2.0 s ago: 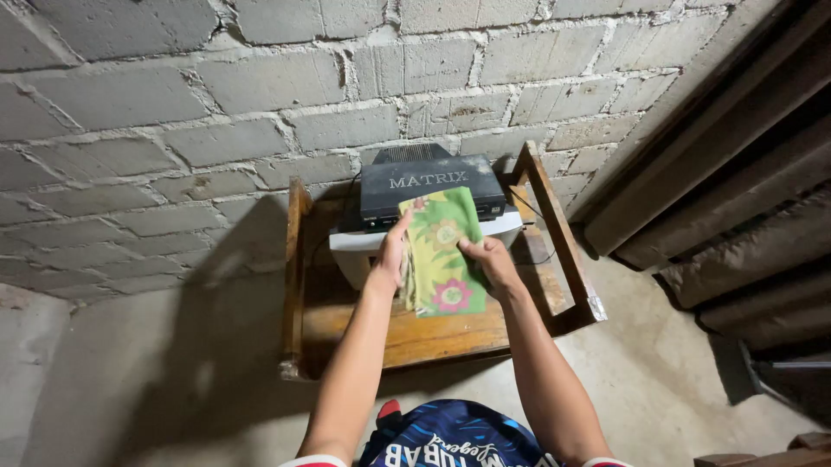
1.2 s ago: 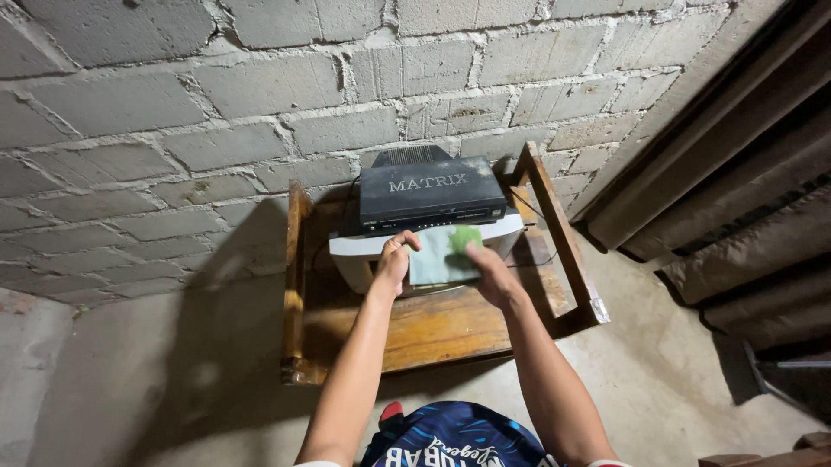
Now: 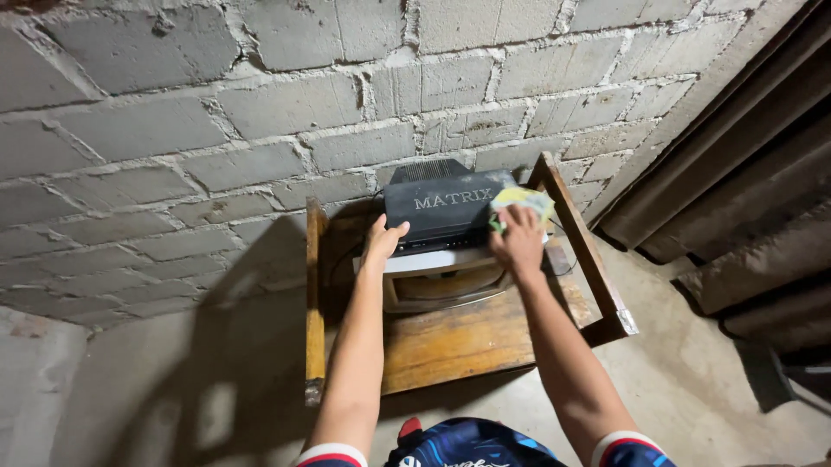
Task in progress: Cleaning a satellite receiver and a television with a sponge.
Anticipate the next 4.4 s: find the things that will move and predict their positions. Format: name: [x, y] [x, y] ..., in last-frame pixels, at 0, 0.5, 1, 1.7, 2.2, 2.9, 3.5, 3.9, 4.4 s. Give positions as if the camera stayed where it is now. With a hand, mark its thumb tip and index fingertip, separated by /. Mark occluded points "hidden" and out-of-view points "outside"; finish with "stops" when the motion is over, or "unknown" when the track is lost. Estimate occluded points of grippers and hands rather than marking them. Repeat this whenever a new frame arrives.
green and yellow floral cloth: [522, 208] [522, 210] [524, 230] [449, 224] [465, 204] [501, 202] [436, 206] [495, 197] [403, 204]
black MATRIX satellite receiver: [453, 205] [446, 204] [450, 225] [456, 223] [454, 223] [446, 228] [448, 227] [451, 226] [457, 224]
left hand: [408, 225]/[400, 213] [400, 228]/[383, 215] [398, 257]/[374, 245] [392, 242]/[373, 233] [394, 241]/[377, 231] [389, 243]/[376, 232] [387, 242]/[378, 232] [391, 242]/[381, 231] [393, 242]/[386, 236]
right hand: [496, 230]/[500, 209] [518, 223]/[522, 214] [521, 256]/[524, 222] [421, 261]/[428, 230] [432, 223]/[447, 198] [470, 214]/[486, 193] [408, 233]/[415, 206] [462, 210]/[477, 188] [385, 230]/[386, 206]

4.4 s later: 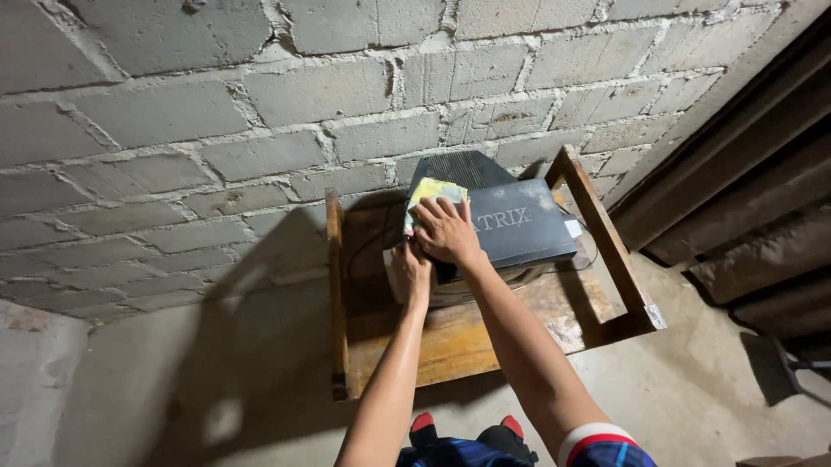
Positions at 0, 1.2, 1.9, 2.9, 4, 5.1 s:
green and yellow floral cloth: [435, 204] [483, 236] [523, 238] [482, 224] [453, 231] [433, 216]
left hand: [419, 242]/[411, 236] [416, 243]/[405, 229] [419, 241]/[405, 226] [414, 240]/[405, 227] [413, 238]/[411, 229] [397, 236]/[411, 251]
right hand: [417, 230]/[417, 205] [462, 261]/[469, 232] [500, 252]/[509, 229] [459, 242]/[465, 216] [434, 257]/[434, 228] [416, 243]/[415, 216]

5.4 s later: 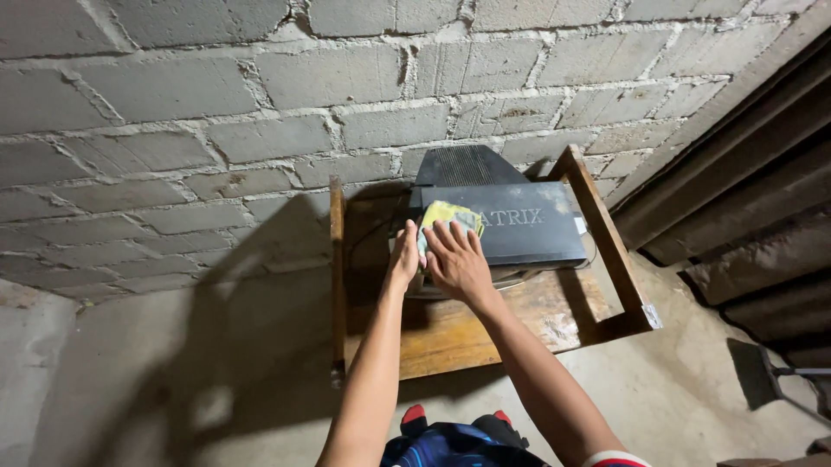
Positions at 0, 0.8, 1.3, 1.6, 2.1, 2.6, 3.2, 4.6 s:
green and yellow floral cloth: [449, 224] [565, 229] [492, 225] [460, 214] [484, 189] [559, 193] [494, 199] [569, 194]
left hand: [408, 221]/[422, 244] [427, 229]/[419, 218] [429, 228]/[421, 218] [428, 228]/[423, 217] [427, 227]/[420, 215] [429, 227]/[422, 216] [427, 227]/[420, 217] [451, 221]/[423, 209]
right hand: [430, 254]/[428, 226] [543, 247]/[548, 223] [474, 248]/[476, 222] [439, 237]/[438, 213] [459, 208]/[462, 184] [534, 199]/[546, 179] [470, 219]/[471, 193] [562, 197]/[573, 170]

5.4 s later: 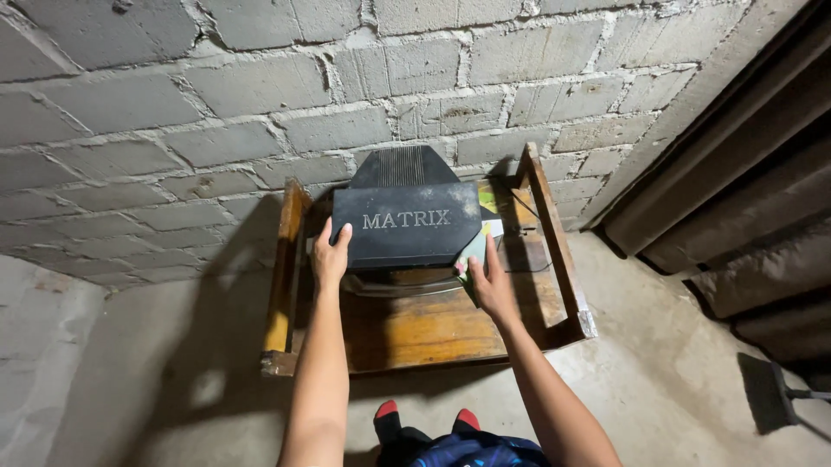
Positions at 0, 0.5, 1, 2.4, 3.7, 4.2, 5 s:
green and yellow floral cloth: [476, 252] [474, 230] [458, 237] [356, 249] [362, 236] [372, 245] [364, 221]
left hand: [349, 226]/[330, 216] [349, 226]/[330, 216] [350, 227]/[337, 216] [351, 230]/[339, 221] [347, 222]/[351, 220] [347, 224]/[345, 237] [354, 209]/[344, 205]
right hand: [471, 257]/[489, 232] [465, 235]/[480, 213] [436, 270]/[433, 244] [339, 282]/[330, 256] [350, 274]/[336, 241] [394, 232]/[396, 209] [385, 234]/[391, 208]

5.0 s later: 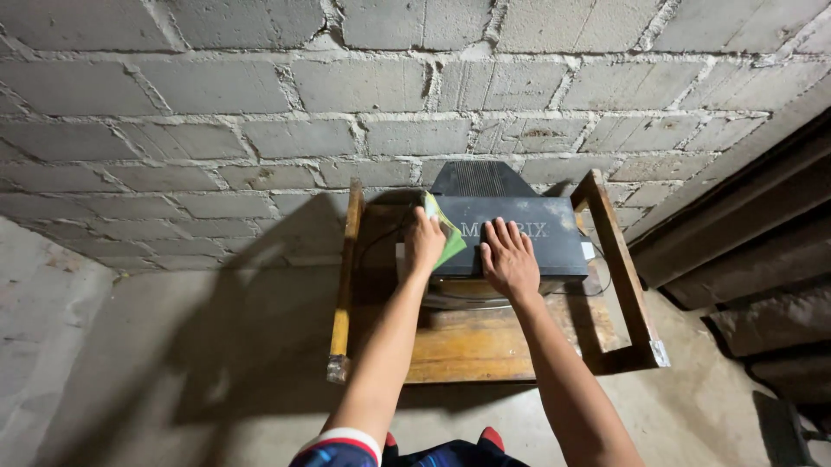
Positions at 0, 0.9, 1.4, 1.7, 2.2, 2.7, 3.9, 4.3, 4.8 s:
green and yellow floral cloth: [443, 230] [438, 205] [442, 236] [441, 211] [441, 232] [436, 205] [425, 270] [443, 250] [440, 208]
left hand: [435, 217]/[424, 212] [439, 207]/[423, 189] [447, 248]/[424, 223] [443, 215]/[422, 197] [445, 240]/[422, 219] [435, 208]/[420, 196] [428, 257]/[407, 258] [450, 261]/[428, 245] [443, 209]/[420, 198]

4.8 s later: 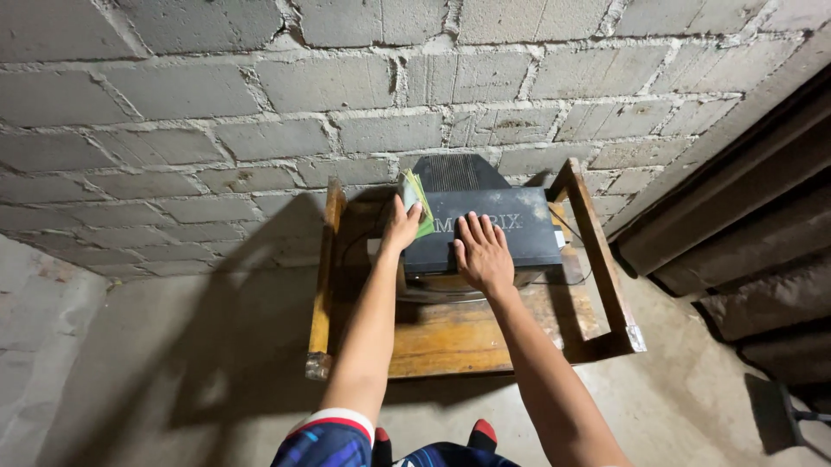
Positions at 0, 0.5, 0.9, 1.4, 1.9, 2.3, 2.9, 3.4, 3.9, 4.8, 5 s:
green and yellow floral cloth: [415, 202] [418, 246] [414, 208] [419, 259] [434, 233] [476, 256] [473, 246] [543, 248] [466, 244] [526, 250] [493, 276]
black MATRIX satellite receiver: [479, 228] [478, 229] [477, 228] [478, 228] [473, 223] [473, 223] [474, 220] [475, 220] [479, 220] [474, 221] [446, 224]
left hand: [418, 203]/[396, 193] [422, 256]/[404, 231] [417, 214]/[399, 193] [421, 264]/[400, 243] [441, 270]/[448, 240] [447, 258]/[443, 230] [432, 249]/[442, 231] [432, 246]/[443, 230] [428, 244]/[438, 231] [431, 237]/[437, 228] [441, 234]/[420, 216]
right hand: [457, 242]/[462, 216] [455, 243]/[459, 217] [455, 243]/[460, 216] [456, 238]/[460, 214] [452, 253]/[449, 224] [486, 261]/[491, 244] [450, 277]/[455, 244] [527, 263]/[534, 241] [451, 275]/[440, 250] [535, 250]/[542, 233] [504, 279]/[513, 257]

